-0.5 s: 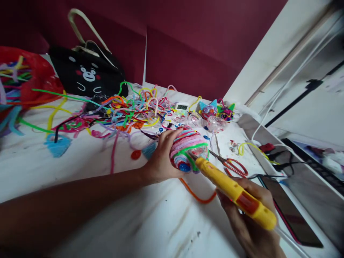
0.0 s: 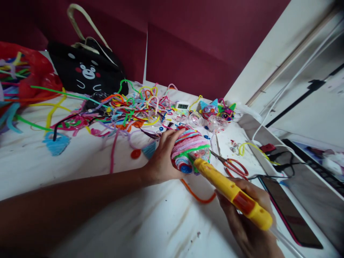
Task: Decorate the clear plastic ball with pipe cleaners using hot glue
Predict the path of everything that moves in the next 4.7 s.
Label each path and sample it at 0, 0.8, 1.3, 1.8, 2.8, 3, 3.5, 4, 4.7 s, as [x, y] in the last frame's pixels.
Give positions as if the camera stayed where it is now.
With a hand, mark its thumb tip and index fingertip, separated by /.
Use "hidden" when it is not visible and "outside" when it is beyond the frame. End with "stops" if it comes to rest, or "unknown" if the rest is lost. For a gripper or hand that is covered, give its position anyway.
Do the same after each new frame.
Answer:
yellow hot glue gun: [231, 191] [229, 192] [229, 192] [231, 193] [232, 196] [232, 196] [234, 198] [236, 199] [257, 192]
right hand: [222, 196]/[230, 187] [222, 197]/[229, 184] [223, 196]/[226, 187] [222, 198]/[230, 186] [224, 198]/[230, 190] [224, 200]/[230, 191] [225, 201]/[231, 191] [227, 200]/[231, 194] [239, 203]/[244, 191]

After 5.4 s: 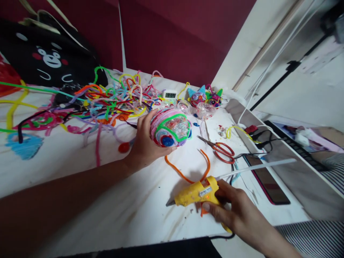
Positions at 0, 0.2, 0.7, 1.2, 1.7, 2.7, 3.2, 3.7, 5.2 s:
plastic ball wrapped in colorful pipe cleaners: [170, 128] [170, 128] [171, 129] [172, 132] [175, 136] [175, 137] [175, 137] stops
orange pipe cleaner: [193, 182] [193, 182] [187, 181] [215, 142] [194, 158] [171, 138] [170, 137] [172, 138] hidden
left hand: [175, 146]/[159, 111] [175, 146]/[158, 111] [174, 148]/[160, 112] [173, 149]/[161, 114] [175, 154]/[168, 117] [176, 154]/[169, 119] [175, 153]/[171, 119] [175, 153]/[174, 123] [174, 141]/[177, 130]
right hand: [203, 201]/[207, 201] [206, 199]/[215, 202] [205, 155]/[206, 158] [237, 117]/[236, 123] [199, 151]/[194, 150] [184, 153]/[181, 146] [183, 153]/[180, 147] [181, 155]/[179, 155] [180, 159]/[175, 153]

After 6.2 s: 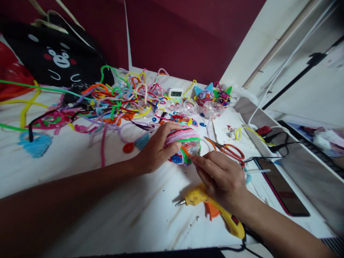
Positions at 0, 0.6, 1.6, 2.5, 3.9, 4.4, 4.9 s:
orange pipe cleaner: [209, 140] [224, 146] [231, 148] [231, 152] [234, 150] [232, 146] [231, 144]
left hand: [180, 144]/[183, 130] [179, 143]/[183, 130] [178, 142]/[183, 130] [183, 148]/[182, 129] [182, 146]/[178, 126] [184, 142]/[179, 123] [186, 141]/[179, 122]
right hand: [197, 165]/[191, 161] [194, 166]/[189, 159] [193, 168]/[188, 160] [196, 168]/[190, 163] [196, 163]/[191, 155] [198, 159]/[190, 152] [199, 154]/[188, 150]

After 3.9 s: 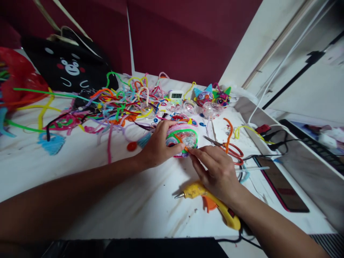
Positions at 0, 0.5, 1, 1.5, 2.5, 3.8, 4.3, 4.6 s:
orange pipe cleaner: [227, 145] [226, 142] [225, 140] [220, 138] stops
left hand: [181, 144]/[177, 125] [183, 140]/[178, 122] [184, 139]/[178, 122] [183, 139]/[179, 123] [183, 139]/[179, 123] [175, 131]/[179, 123] [174, 131]/[180, 125] [172, 127]/[180, 124]
right hand: [193, 158]/[189, 152] [195, 155]/[188, 149] [196, 151]/[186, 147] [196, 149]/[185, 147] [193, 149]/[184, 145] [190, 153]/[183, 148] stops

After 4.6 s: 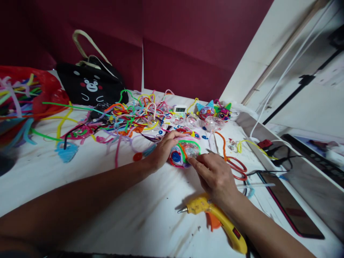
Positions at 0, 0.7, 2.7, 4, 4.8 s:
yellow hot glue gun: [210, 206] [210, 206] [210, 206] [230, 180] [221, 181]
orange pipe cleaner: [224, 150] [223, 151] [212, 149] [208, 147] [206, 145]
left hand: [178, 140]/[185, 137] [187, 156]/[185, 137] [188, 153]/[184, 136] [184, 151]/[183, 136] [184, 148]/[183, 135]
right hand: [197, 166]/[188, 160] [196, 166]/[188, 160] [244, 223]/[228, 197] [232, 207]/[234, 193] [218, 191]/[218, 184]

